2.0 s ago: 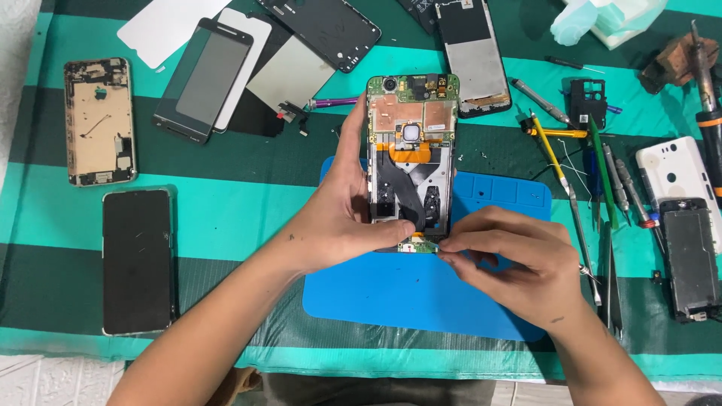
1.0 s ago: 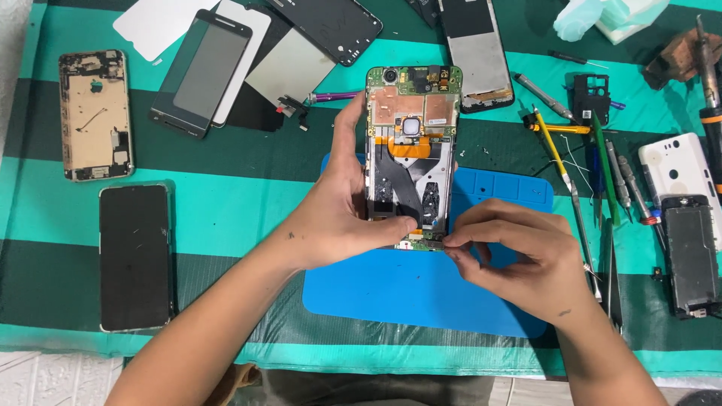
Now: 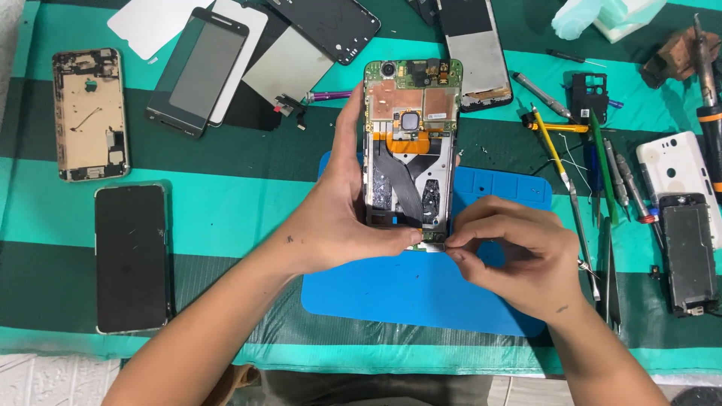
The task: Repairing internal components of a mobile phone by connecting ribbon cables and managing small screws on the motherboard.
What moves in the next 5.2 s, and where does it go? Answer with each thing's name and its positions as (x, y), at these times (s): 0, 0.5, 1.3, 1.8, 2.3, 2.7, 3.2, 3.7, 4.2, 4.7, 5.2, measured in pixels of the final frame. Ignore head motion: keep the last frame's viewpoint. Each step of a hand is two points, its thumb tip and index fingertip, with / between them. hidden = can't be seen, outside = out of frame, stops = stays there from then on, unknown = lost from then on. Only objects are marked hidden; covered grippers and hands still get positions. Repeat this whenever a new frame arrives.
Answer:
small metal bracket: (434, 246) (433, 246) (434, 244) (435, 247) (434, 248) (433, 249) (430, 243) (441, 249) (443, 239) (445, 229) (438, 237)
left hand: (419, 232)/(366, 81) (424, 237)/(366, 77) (428, 235)/(366, 71) (429, 238)/(362, 71) (426, 237)/(362, 70) (431, 242)/(369, 70) (429, 235)/(365, 70) (415, 212)/(361, 71) (408, 207)/(353, 68) (405, 203)/(357, 69) (409, 204)/(366, 72)
right hand: (449, 255)/(451, 246) (448, 255)/(450, 248) (438, 257)/(451, 235) (444, 260)/(453, 251) (444, 261)/(452, 252) (444, 261)/(448, 252) (439, 256)/(440, 240) (450, 250)/(451, 250) (505, 226)/(472, 213) (459, 240)/(458, 229) (448, 248)/(446, 236)

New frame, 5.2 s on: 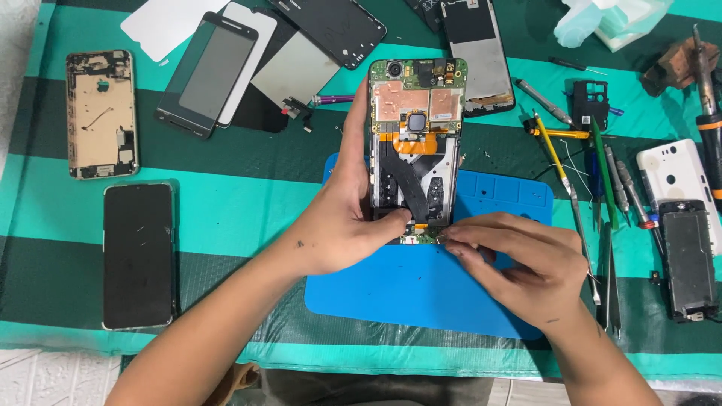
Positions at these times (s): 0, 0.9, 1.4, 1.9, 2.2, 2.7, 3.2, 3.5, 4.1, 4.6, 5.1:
opened phone with exposed motherboard: (416, 151) (414, 151) (416, 151) (421, 154) (432, 168) (448, 196) (447, 201) (447, 204) (449, 206) (449, 205) (435, 193)
small metal bracket: (441, 238) (436, 242) (452, 233) (449, 225) (464, 218) (492, 207) (507, 201) (501, 201) (501, 201) (500, 199) (502, 192)
left hand: (414, 205)/(373, 77) (420, 212)/(368, 78) (418, 212)/(369, 77) (419, 216)/(376, 79) (428, 213)/(391, 88) (438, 223)/(415, 122) (441, 231)/(419, 126) (441, 235)/(418, 127) (441, 235)/(422, 129) (441, 232)/(423, 129) (433, 221)/(407, 115)
right hand: (451, 250)/(450, 238) (449, 256)/(450, 247) (460, 245)/(467, 239) (461, 242)/(466, 235) (476, 237)/(480, 234) (497, 228)/(508, 225) (514, 216)/(527, 217) (509, 218)/(518, 217) (511, 215)/(519, 214) (507, 214)/(512, 213) (513, 207)/(517, 201)

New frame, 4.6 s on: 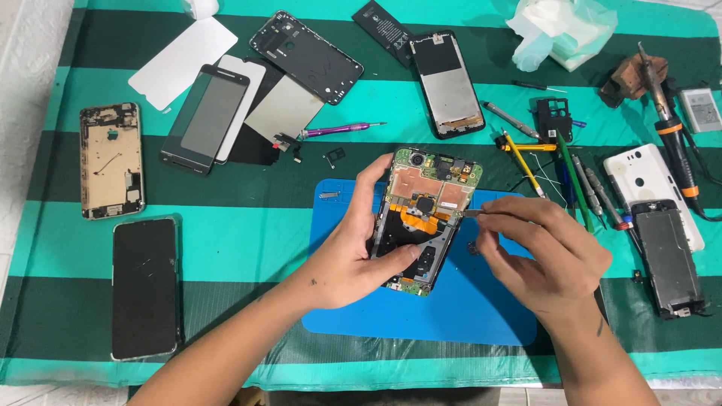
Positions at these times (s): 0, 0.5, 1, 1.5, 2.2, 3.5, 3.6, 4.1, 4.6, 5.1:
opened phone with exposed motherboard: (423, 220) (410, 211) (314, 143) (300, 134) (287, 132) (264, 119) (257, 115) (287, 128) (339, 162) (368, 196)
small metal bracket: (472, 212) (473, 205) (465, 210) (448, 238) stops
small metal bracket: (328, 195) (328, 195) hidden hidden hidden hidden hidden hidden (428, 197) (455, 200)
left hand: (417, 245)/(395, 154) (409, 236)/(380, 144) (319, 160)/(263, 89) (295, 150)/(249, 88) (260, 142)/(233, 86) (229, 128)/(198, 81) (220, 126)/(189, 78) (235, 135)/(231, 84) (301, 164)/(290, 99) (348, 203)/(348, 116)
right hand: (477, 224)/(481, 223) (481, 218)/(484, 212) (470, 222)/(468, 216) (456, 241)/(453, 230) (470, 253)/(469, 244) (353, 204)/(353, 195) (343, 195)/(347, 182) (346, 196)/(338, 188) (437, 203)/(434, 202) (461, 205)/(454, 192)

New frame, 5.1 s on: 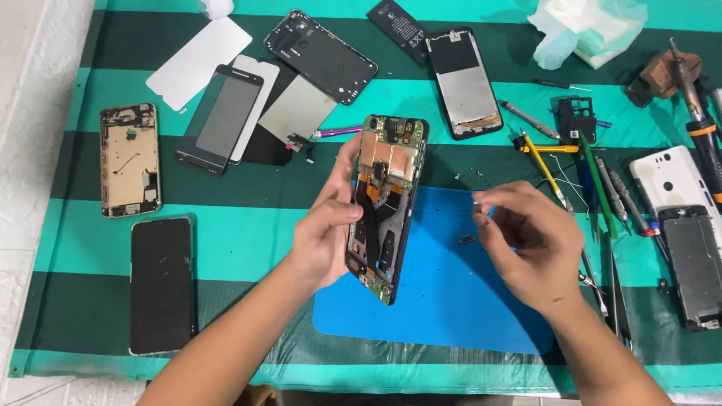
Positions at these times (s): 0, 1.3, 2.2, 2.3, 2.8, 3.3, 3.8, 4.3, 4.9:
opened phone with exposed motherboard: (386, 203) (439, 242) (430, 300) (428, 300) (427, 305) (423, 305) stops
small metal bracket: (477, 209) (505, 208) (453, 254) (451, 255) (447, 261) (443, 269) stops
left hand: (366, 211)/(366, 121) (425, 250)/(431, 175) (433, 276)/(465, 260) (432, 277)/(459, 257) (428, 269)/(462, 258) (438, 276)/(439, 289) (436, 275)/(456, 273) (434, 274)/(440, 286) (428, 260)/(448, 258)
right hand: (482, 213)/(475, 200) (522, 208)/(518, 207) (461, 264)/(465, 252) (461, 266)/(463, 252) (462, 272)/(463, 264) (455, 277)/(449, 267) (465, 263)/(450, 259) (458, 266)/(450, 267) (451, 271)/(449, 265)

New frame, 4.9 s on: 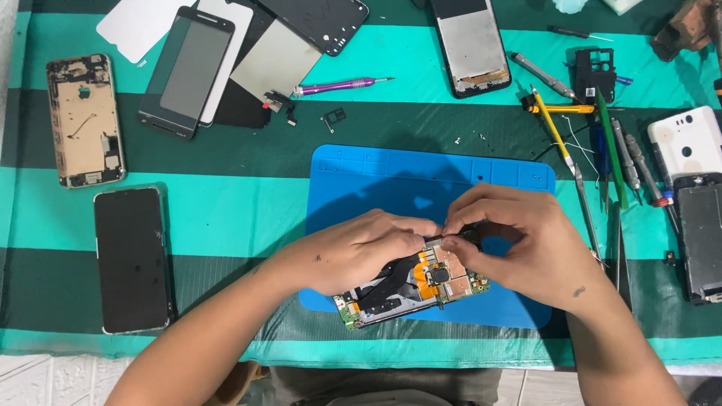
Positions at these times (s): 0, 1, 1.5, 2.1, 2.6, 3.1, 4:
opened phone with exposed motherboard: (412, 280) (419, 248) (416, 223) (406, 201) (415, 206) (417, 206) (402, 214)
small metal bracket: (434, 239) (524, 169) (501, 177) (447, 201) (440, 215) (445, 210) (461, 208)
left hand: (420, 233)/(442, 229) (426, 228)/(441, 202) (400, 198)/(411, 159) (416, 212)/(389, 130) (425, 228)/(405, 138) (429, 231)/(412, 144) (411, 195)/(400, 152)
right hand: (445, 244)/(443, 238) (523, 183)/(534, 156) (520, 188)/(525, 187) (459, 213)/(466, 200) (460, 228)/(456, 220) (460, 217)/(456, 208) (484, 224)/(478, 216)

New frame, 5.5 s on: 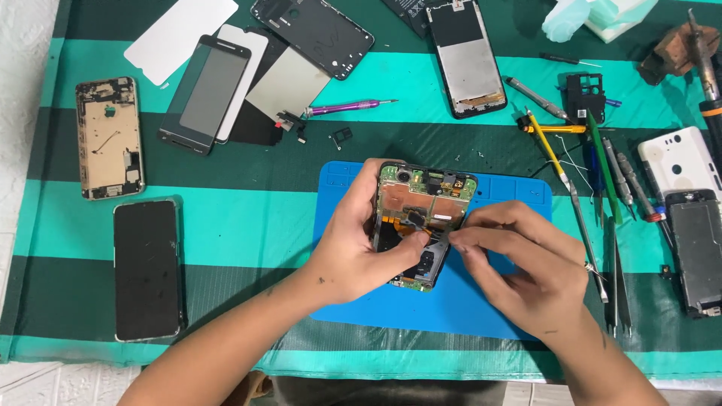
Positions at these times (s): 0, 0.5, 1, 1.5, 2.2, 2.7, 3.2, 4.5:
left hand: (428, 234)/(415, 192) (425, 227)/(413, 179) (427, 234)/(414, 190) (429, 235)/(416, 192) (431, 236)/(412, 193) (431, 238)/(413, 195) (434, 244)/(415, 194) (436, 247)/(418, 195)
right hand: (464, 248)/(458, 240) (456, 240)/(464, 238) (447, 246)/(461, 246) (449, 240)/(468, 244) (453, 245)/(471, 223) (455, 243)/(473, 221) (458, 246)/(475, 229) (462, 239)/(476, 232)

